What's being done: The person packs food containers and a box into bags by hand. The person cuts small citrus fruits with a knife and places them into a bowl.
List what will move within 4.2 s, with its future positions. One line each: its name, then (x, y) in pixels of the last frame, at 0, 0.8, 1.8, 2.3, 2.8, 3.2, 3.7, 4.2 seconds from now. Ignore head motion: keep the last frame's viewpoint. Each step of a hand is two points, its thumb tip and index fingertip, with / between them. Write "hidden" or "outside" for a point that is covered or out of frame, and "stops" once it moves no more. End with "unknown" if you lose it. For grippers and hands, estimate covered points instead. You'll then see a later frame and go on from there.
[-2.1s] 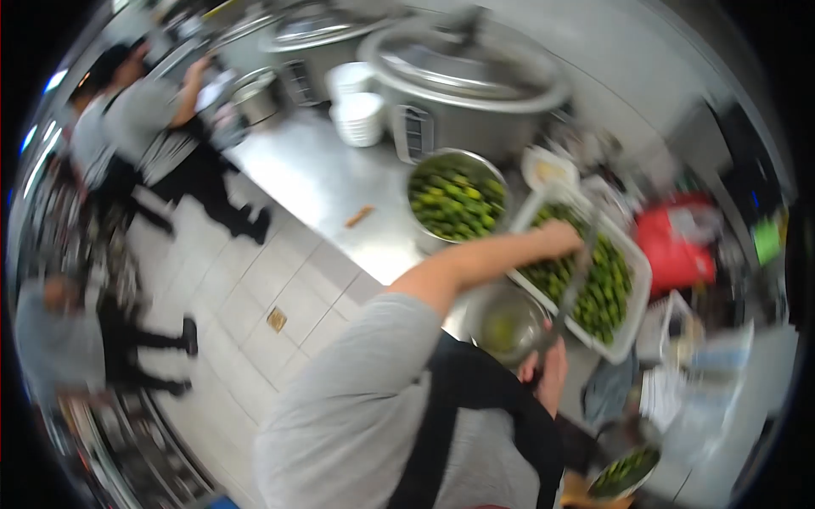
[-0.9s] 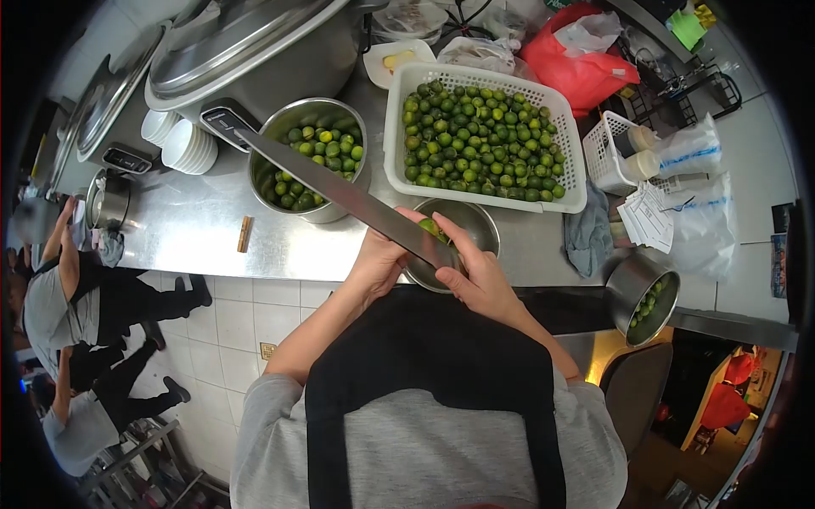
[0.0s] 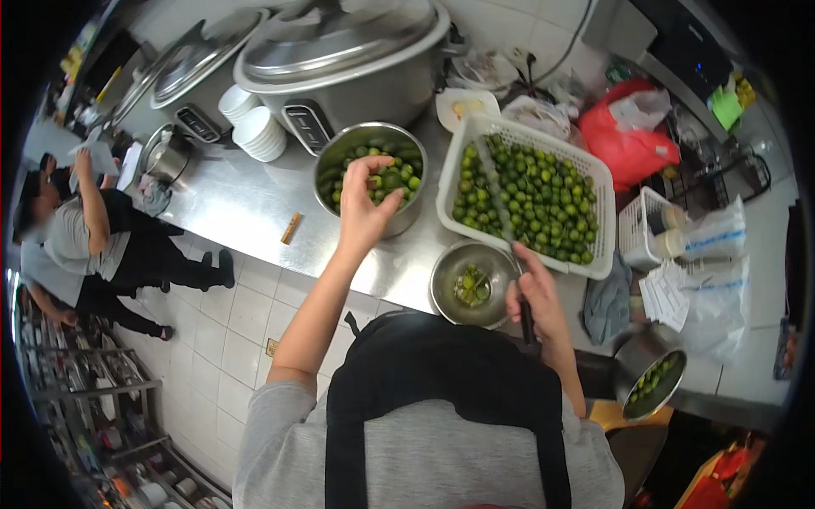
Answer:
long kitchen knife with black handle: (506, 229) (536, 173) (541, 185) (543, 192) (542, 185) (542, 186) (543, 187) (483, 205)
small green citrus fruit: hidden hidden (471, 269) (468, 274) (465, 277) (463, 280) (476, 255) (465, 246)
left hand: (403, 187)/(392, 161) (494, 201)/(499, 187) (473, 247)/(481, 254) (480, 271)/(481, 268) (483, 287)/(482, 274) (463, 286)/(467, 265) (472, 263)/(482, 245) (455, 243)/(464, 230)
right hand: (520, 271)/(513, 242) (545, 218)/(534, 201) unknown

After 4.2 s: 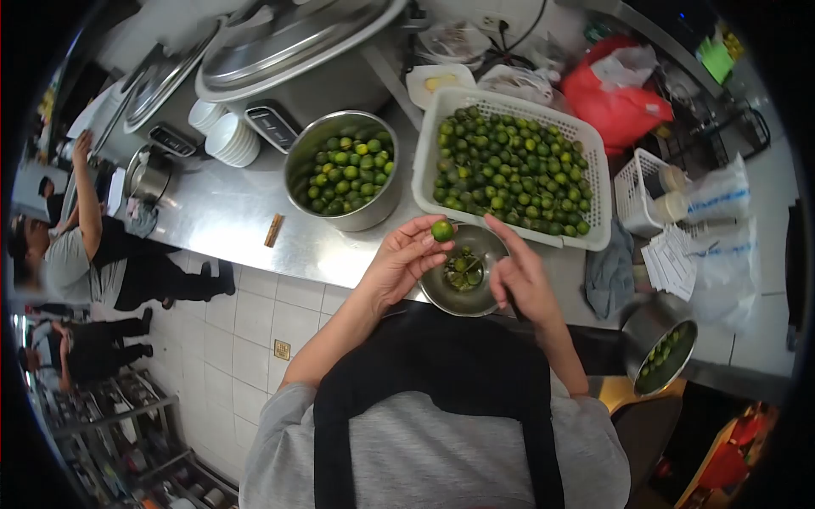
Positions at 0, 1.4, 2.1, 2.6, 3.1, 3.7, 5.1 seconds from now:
long kitchen knife with black handle: (456, 185) (425, 211) (556, 202) (507, 205) (431, 194) (410, 220) (467, 202)
small green citrus fruit: hidden hidden hidden (487, 217) (454, 238) (462, 239) hidden
left hand: (431, 229)/(441, 213) (443, 235)/(433, 208) (498, 178)/(502, 174) (483, 218)/(492, 202) (462, 245)/(464, 224) (458, 238)/(458, 228) (451, 156)/(463, 154)
right hand: (494, 260)/(490, 218) (478, 276)/(489, 234) (536, 261)/(545, 228) (515, 266)/(517, 222) (472, 273)/(476, 228) (472, 286)/(488, 233) (514, 287)/(502, 247)

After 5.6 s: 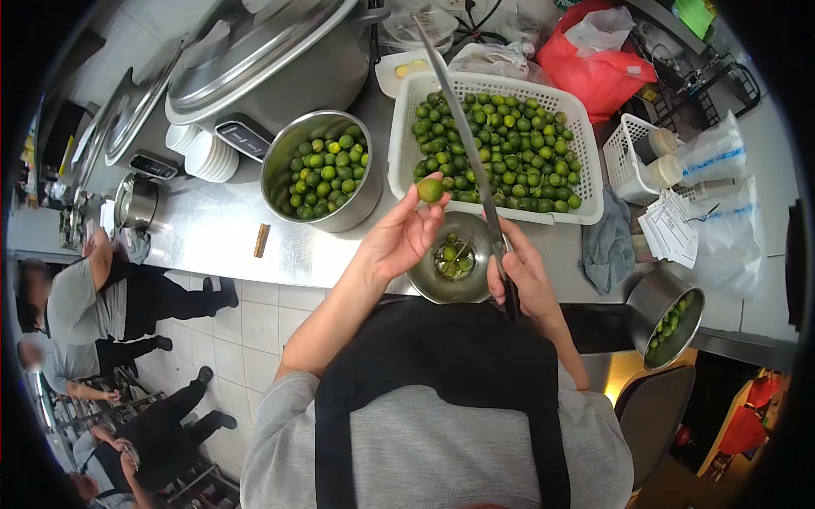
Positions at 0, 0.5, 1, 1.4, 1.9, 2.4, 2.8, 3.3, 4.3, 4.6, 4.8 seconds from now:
long kitchen knife with black handle: (479, 172) (454, 183) (398, 199) (380, 226) (446, 184) (424, 188) (403, 198) (424, 234) (530, 144) (517, 124) (519, 129)
small green citrus fruit: (430, 190) (438, 214) (450, 227) (450, 238) (452, 236) (446, 237) (446, 236) (422, 220) hidden hidden hidden
left hand: (410, 186)/(438, 177) (430, 214)/(437, 196) (445, 239)/(448, 207) (444, 247)/(445, 225) (449, 239)/(452, 221) (443, 241)/(443, 220) (440, 239)/(443, 222) (412, 221)/(416, 212) (447, 162)/(452, 136) (439, 147)/(438, 132) (438, 150)/(438, 135)
right hand: (510, 249)/(488, 212) (488, 255)/(473, 215) (467, 273)/(466, 222) (453, 282)/(463, 221) (486, 248)/(471, 221) (478, 249)/(458, 226) (468, 260)/(459, 227) (483, 285)/(497, 233) (547, 170)/(532, 148) (533, 169)/(525, 146) (534, 172)/(525, 150)

